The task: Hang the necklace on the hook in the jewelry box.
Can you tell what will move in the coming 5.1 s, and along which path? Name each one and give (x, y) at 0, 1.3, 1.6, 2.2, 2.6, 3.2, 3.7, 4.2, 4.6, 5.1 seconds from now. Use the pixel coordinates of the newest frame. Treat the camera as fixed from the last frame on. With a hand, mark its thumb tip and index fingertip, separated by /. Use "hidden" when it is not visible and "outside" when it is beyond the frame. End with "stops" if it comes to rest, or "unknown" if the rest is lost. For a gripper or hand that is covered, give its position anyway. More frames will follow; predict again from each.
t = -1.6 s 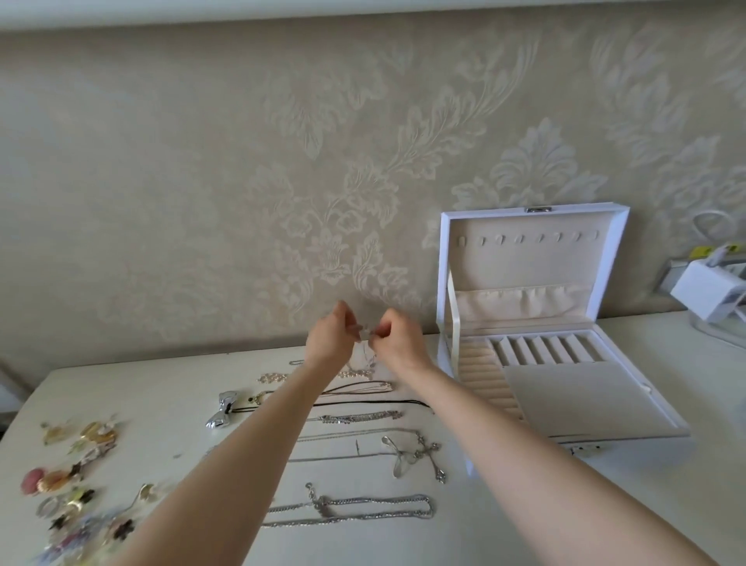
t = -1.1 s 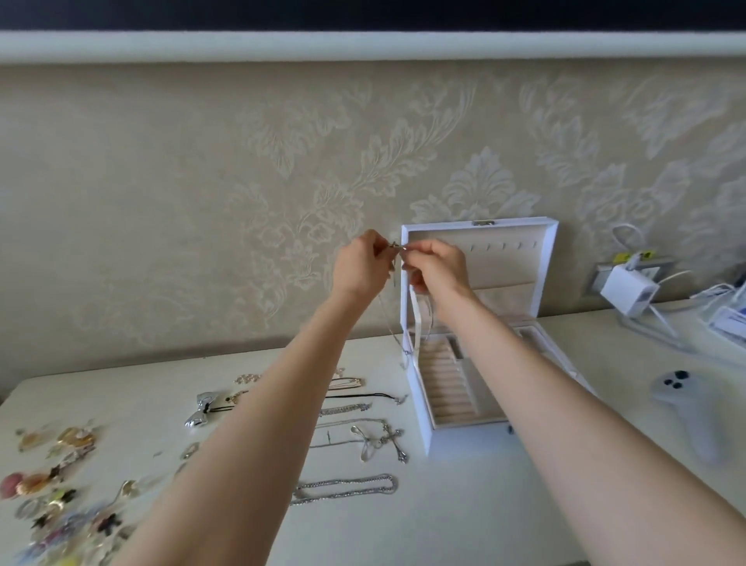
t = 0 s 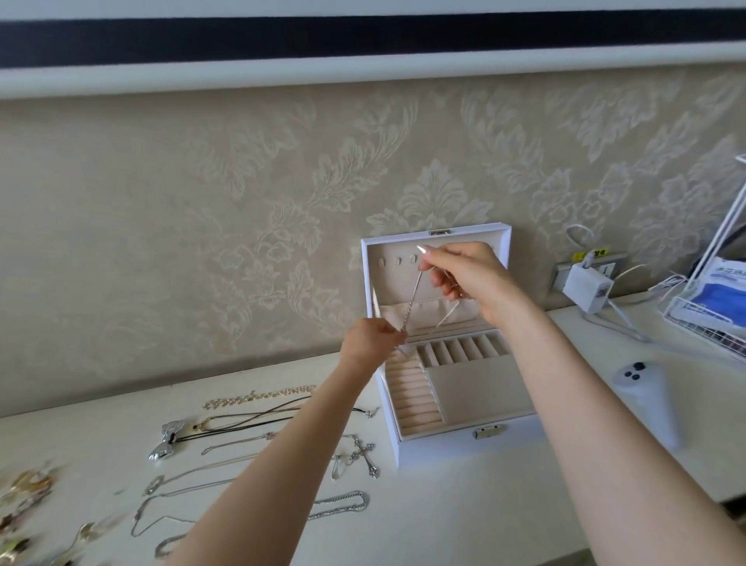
thin silver chain necklace: (413, 303) (412, 312) (409, 310) (413, 311) (411, 315) (404, 331) (404, 333) (395, 324) (395, 308) (393, 295)
left hand: (404, 333)/(399, 342) (421, 322)/(429, 324) (417, 325)/(424, 325) (404, 330)/(405, 329) (392, 319)/(391, 317) (391, 301)/(399, 301) (400, 303)/(407, 304) (400, 283)/(389, 285) (380, 276)/(372, 276) (367, 263)/(360, 263)
right hand: (421, 250)/(421, 270) (398, 271)/(390, 257) (397, 274)/(388, 258) (405, 268)/(402, 264) (428, 267)/(436, 281) (420, 339)/(422, 340) (419, 346)/(423, 348) (398, 312)/(387, 296) (397, 290)/(390, 279) (383, 253)/(388, 259)

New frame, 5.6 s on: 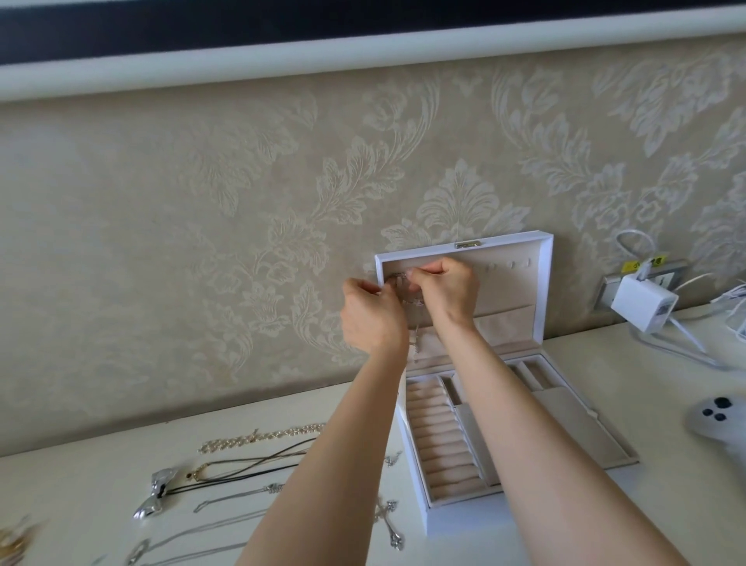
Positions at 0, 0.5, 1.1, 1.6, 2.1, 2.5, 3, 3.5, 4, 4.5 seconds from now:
gold pearl necklace: (262, 436) (262, 436) (262, 436) (262, 436) (262, 436) (262, 436) (262, 436) (262, 436) (225, 446) (293, 417)
left hand: (381, 284)/(372, 288) (388, 313)/(376, 312) (394, 340)/(403, 327) (392, 370)/(398, 349) (388, 359)/(400, 345) (382, 368)/(394, 344) (377, 353)/(393, 339) (329, 400)/(324, 388) (307, 425)/(301, 419) (322, 379)/(323, 377)
right hand: (406, 272)/(411, 276) (401, 308)/(408, 306) (400, 337)/(404, 335) (426, 358)/(417, 346) (444, 313)/(441, 306) (445, 328)/(437, 318) (435, 330)/(430, 327) (357, 366)/(343, 368) (323, 413)/(315, 410) (331, 385)/(335, 378)

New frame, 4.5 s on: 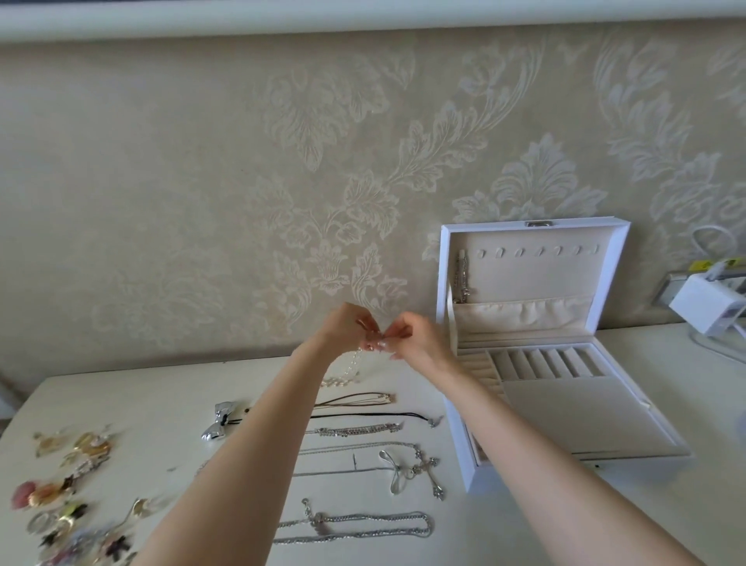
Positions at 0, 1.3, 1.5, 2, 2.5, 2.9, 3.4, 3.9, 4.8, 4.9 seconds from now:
gold pearl necklace: (352, 369) (459, 333) (473, 310) (512, 325) (492, 315) (500, 314) (500, 320) (485, 270) (491, 285) (493, 287)
left hand: (373, 340)/(374, 338) (447, 302)/(447, 310) (448, 282)/(451, 294) (463, 305)/(465, 298) (478, 289)/(479, 284) (473, 283)/(474, 258) (471, 279)/(465, 253) (469, 293)/(468, 284) (474, 318)/(483, 307) (473, 326)/(484, 317)
right hand: (381, 347)/(388, 340) (467, 261)/(467, 280) (493, 237)/(479, 252) (487, 266)/(481, 285) (489, 267)/(482, 273) (486, 249)/(477, 243) (488, 248)/(494, 250) (485, 258)/(493, 262) (486, 324)/(485, 308) (496, 328)/(489, 314)

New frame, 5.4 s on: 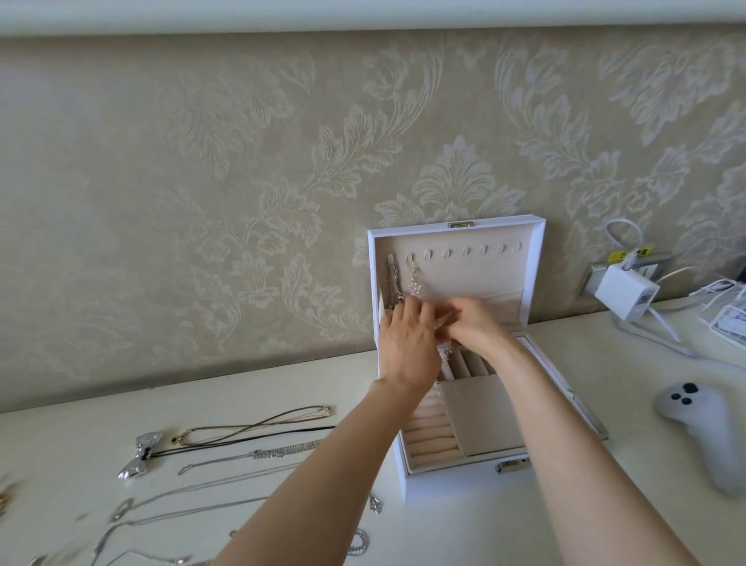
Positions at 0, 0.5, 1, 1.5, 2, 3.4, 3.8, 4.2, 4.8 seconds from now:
brown cord necklace with gold charms: (253, 426) (253, 426) (253, 426) (253, 426) (230, 429) (386, 344) (432, 317) (476, 301) (475, 316)
left hand: (419, 351)/(429, 319) (417, 330)/(426, 299) (414, 335)/(428, 310) (352, 357)/(354, 356) (309, 411)/(302, 393) (388, 285)/(391, 295) (434, 239)/(439, 253) (460, 232)/(462, 247) (442, 258)/(448, 262)
right hand: (444, 335)/(432, 321) (458, 289)/(448, 286) (455, 313)/(437, 307) (373, 331)/(365, 331) (326, 405)/(329, 393) (389, 276)/(388, 271) (448, 256)/(439, 240) (471, 239)/(469, 245) (471, 243)/(476, 266)

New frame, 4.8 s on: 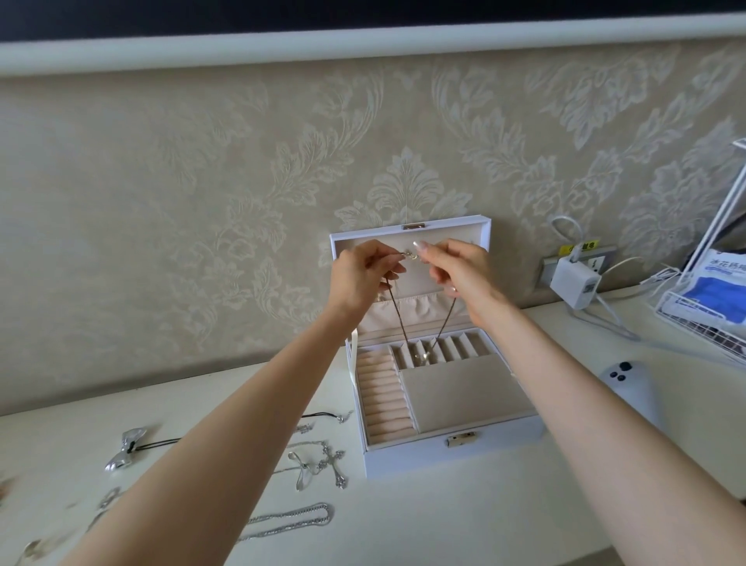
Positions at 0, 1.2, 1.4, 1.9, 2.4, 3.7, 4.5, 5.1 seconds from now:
brown cord necklace with gold charms: (417, 308) (403, 313) (403, 311) (395, 292) (393, 291) (385, 309) (381, 295) (388, 278)
left hand: (394, 258)/(400, 261) (411, 272)/(402, 269) (406, 304)/(400, 315) (414, 289)/(424, 292) (391, 273)/(390, 285) (366, 283)/(378, 293) (374, 275)/(381, 273) (369, 254)/(371, 259)
right hand: (416, 243)/(423, 264) (415, 256)/(409, 248) (419, 248)/(414, 237) (412, 251)/(405, 231) (427, 276)/(424, 262) (399, 294)/(402, 292) (399, 276)/(396, 270) (394, 250)/(400, 252)

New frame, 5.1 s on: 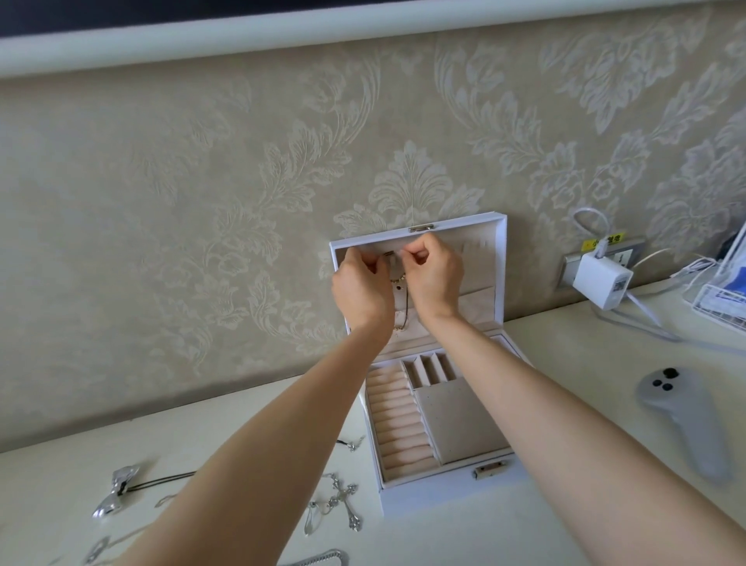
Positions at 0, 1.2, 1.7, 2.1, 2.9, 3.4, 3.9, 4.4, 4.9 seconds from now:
left hand: (374, 261)/(376, 266) (382, 312)/(389, 313) (399, 326)/(406, 327) (393, 314)/(390, 313) (394, 305)/(395, 312) (388, 309)/(393, 318) (386, 322)/(390, 317) (396, 316)/(396, 320) (386, 334)/(397, 329)
right hand: (401, 255)/(407, 257) (410, 309)/(410, 305) (394, 308)/(392, 309) (403, 314)/(397, 318) (409, 311)/(408, 311) (415, 318)/(408, 322) (414, 313)/(406, 318) (402, 310)/(394, 324) (394, 310)/(386, 320)

